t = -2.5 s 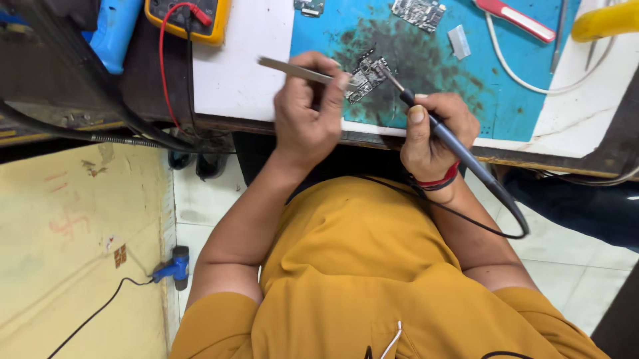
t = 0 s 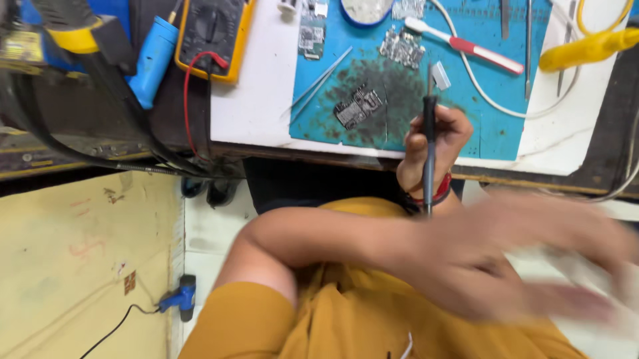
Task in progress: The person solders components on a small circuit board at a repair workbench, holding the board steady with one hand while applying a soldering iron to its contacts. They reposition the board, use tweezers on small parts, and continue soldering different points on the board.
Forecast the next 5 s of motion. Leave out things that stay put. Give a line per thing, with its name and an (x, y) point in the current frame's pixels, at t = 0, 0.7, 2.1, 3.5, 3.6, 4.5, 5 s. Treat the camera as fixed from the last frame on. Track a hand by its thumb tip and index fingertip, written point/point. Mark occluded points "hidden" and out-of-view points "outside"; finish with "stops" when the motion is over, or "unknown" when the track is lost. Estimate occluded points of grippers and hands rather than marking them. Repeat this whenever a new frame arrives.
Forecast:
grey-blue soldering iron: (430, 150) (427, 182) (421, 167) (415, 155) (414, 155) (407, 149) (403, 153)
small black circuit board: (357, 107) (350, 121) (348, 105) (350, 95) stops
left hand: outside (348, 141)/(342, 105) (344, 121)/(342, 84) (355, 125)/(334, 64) (356, 124)/(334, 65) (354, 120)/(333, 59) (350, 123)/(328, 62)
right hand: (410, 133)/(437, 104) (390, 150)/(395, 150) (386, 136)/(392, 136) (377, 125)/(382, 122) (376, 125)/(382, 122) (371, 118)/(376, 114) (366, 120)/(371, 117)

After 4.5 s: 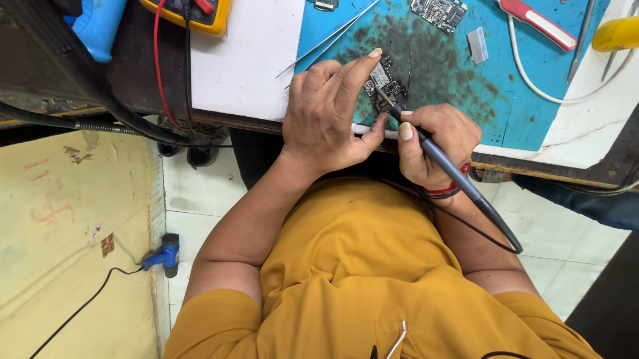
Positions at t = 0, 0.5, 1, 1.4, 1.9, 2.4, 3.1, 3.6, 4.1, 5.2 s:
grey-blue soldering iron: (442, 160) (437, 164) (439, 160) (443, 158) (469, 155) (458, 156) (462, 155) (461, 157) (456, 156) (462, 166)
small black circuit board: (383, 85) (378, 88) (381, 86) (389, 84) (390, 86) (390, 89) (396, 89) (394, 91) (392, 88) (377, 94)
left hand: (383, 117)/(373, 50) (378, 119)/(367, 54) (381, 118)/(373, 51) (388, 116)/(381, 50) (387, 116)/(377, 56) (390, 119)/(380, 57) (394, 120)/(388, 57) (393, 123)/(385, 61) (390, 119)/(381, 56) (360, 113)/(362, 82)
right hand: (405, 119)/(411, 115) (399, 122)/(405, 118) (402, 121)/(408, 117) (410, 118)/(414, 114) (431, 114)/(433, 116) (419, 113)/(424, 118) (421, 112)/(427, 117) (421, 115)/(427, 121) (422, 113)/(425, 117) (418, 129)/(424, 129)

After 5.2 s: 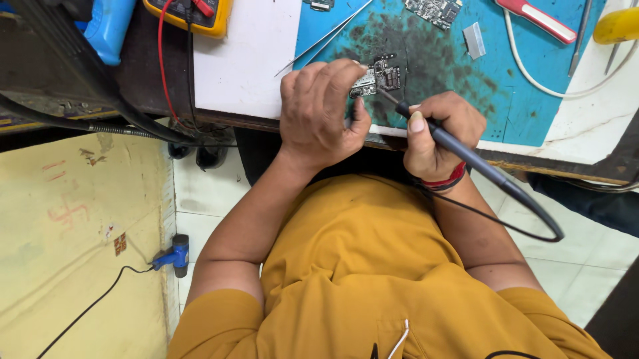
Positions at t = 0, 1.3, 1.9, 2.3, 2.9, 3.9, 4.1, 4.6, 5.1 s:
grey-blue soldering iron: (461, 151) (452, 149) (454, 140) (454, 128) (456, 141) (443, 147) (442, 147) (448, 149) (454, 144)
small black circuit board: (373, 79) (378, 72) (371, 66) (359, 64) (361, 66) (360, 67) (360, 67) (366, 68) (373, 63)
left hand: (357, 99)/(357, 66) (365, 101)/(365, 89) (354, 92)/(353, 53) (361, 99)/(351, 44) (362, 95)/(358, 34) (363, 97)/(356, 34) (361, 95)/(356, 35) (367, 96)/(361, 34) (375, 91)/(370, 29)
right hand: (416, 114)/(422, 114) (407, 109)/(415, 109) (414, 99)/(420, 97) (424, 92)/(430, 82) (412, 99)/(419, 104) (400, 100)/(409, 104) (400, 100)/(410, 104) (405, 100)/(415, 106) (413, 96)/(421, 100)

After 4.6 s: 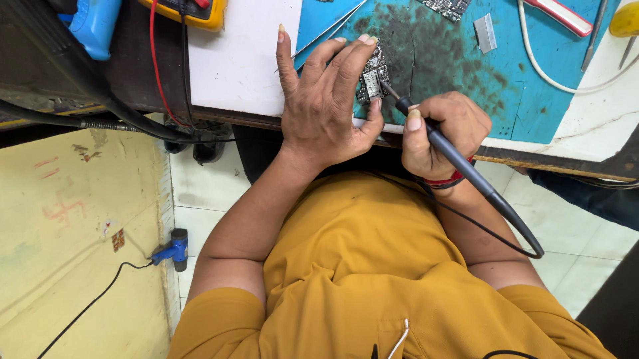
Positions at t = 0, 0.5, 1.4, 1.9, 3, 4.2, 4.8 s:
grey-blue soldering iron: (455, 158) (461, 153) (463, 148) (466, 141) (479, 143) (469, 144) (470, 145)
small black circuit board: (371, 73) (379, 68) (386, 66) (392, 60) stops
left hand: (372, 101)/(368, 39) (380, 95)/(377, 34) (387, 94)/(385, 32) (390, 90)/(389, 25) (381, 80)/(388, 37) (380, 81)/(383, 61) (378, 81)/(381, 59)
right hand: (412, 107)/(422, 113) (420, 103)/(429, 107) (424, 98)/(432, 100) (428, 91)/(436, 93) (439, 99)/(448, 98) (424, 101)/(437, 101) (424, 98)/(434, 100)

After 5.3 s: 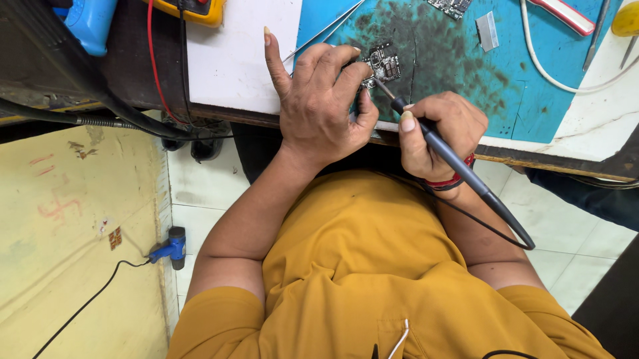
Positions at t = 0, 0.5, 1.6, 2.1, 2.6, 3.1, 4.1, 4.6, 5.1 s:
grey-blue soldering iron: (449, 157) (452, 160) (457, 153) (455, 154) (456, 157) (455, 159) (450, 160) (448, 162) (441, 169)
right hand: (406, 111)/(416, 113) (408, 114)/(418, 116) (418, 107)/(427, 110) (416, 108)/(425, 112) (415, 110)/(423, 115) (412, 112)/(422, 115) (410, 114)/(419, 118) (408, 115)/(418, 119) (400, 122)/(410, 125)

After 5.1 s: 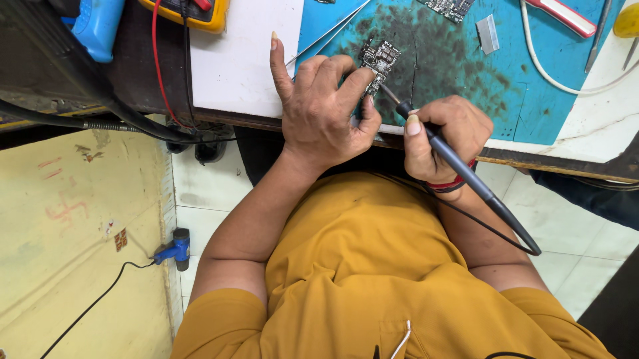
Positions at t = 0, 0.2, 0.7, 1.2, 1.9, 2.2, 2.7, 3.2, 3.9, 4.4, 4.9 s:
grey-blue soldering iron: (454, 160) (453, 161) (450, 167) (448, 169) (449, 171) (450, 169) (453, 171) (452, 169) (458, 144) (475, 162) (469, 159)
right hand: (412, 113)/(422, 116) (411, 116)/(421, 119) (410, 122)/(420, 126) (408, 124)/(418, 126) (408, 126)/(419, 128) (407, 126)/(418, 128) (409, 127)/(420, 129) (408, 125)/(419, 127) (428, 115)/(449, 102) (427, 118)/(429, 116) (420, 117)/(425, 117)

